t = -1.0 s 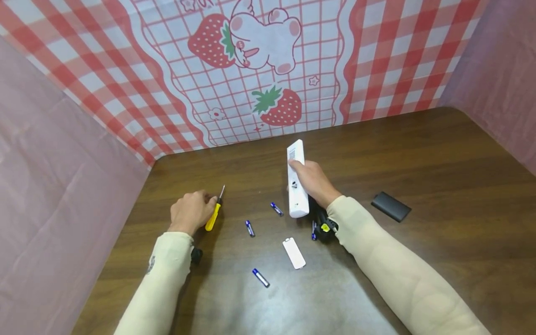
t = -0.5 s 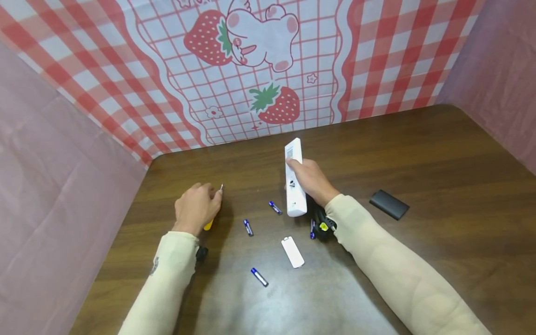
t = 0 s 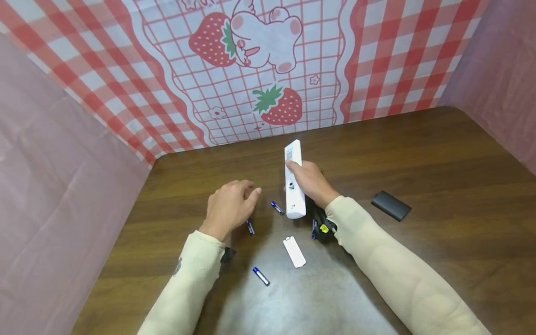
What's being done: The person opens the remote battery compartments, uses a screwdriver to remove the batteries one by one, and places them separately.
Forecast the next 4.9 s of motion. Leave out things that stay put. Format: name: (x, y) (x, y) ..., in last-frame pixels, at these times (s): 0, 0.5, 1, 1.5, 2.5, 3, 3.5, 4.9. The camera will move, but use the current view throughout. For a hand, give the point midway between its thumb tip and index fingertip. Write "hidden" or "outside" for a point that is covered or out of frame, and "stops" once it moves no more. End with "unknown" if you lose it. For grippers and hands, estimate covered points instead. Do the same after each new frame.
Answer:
white remote control: (295, 179) (291, 182) (290, 180) (287, 181) (282, 182) (276, 185) (264, 185) (241, 197)
left hand: (262, 188) (287, 191) (291, 184) (293, 192) (287, 190) (280, 192) (269, 191) (246, 209)
right hand: (292, 165) (290, 166) (288, 164) (286, 167) (282, 167) (278, 171) stops

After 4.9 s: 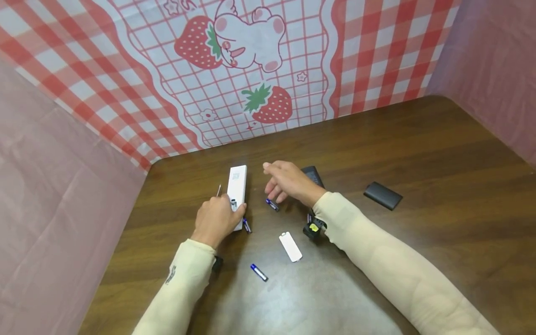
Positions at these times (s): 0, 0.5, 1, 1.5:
blue and silver battery: (246, 224) (246, 224) (251, 225) (263, 231)

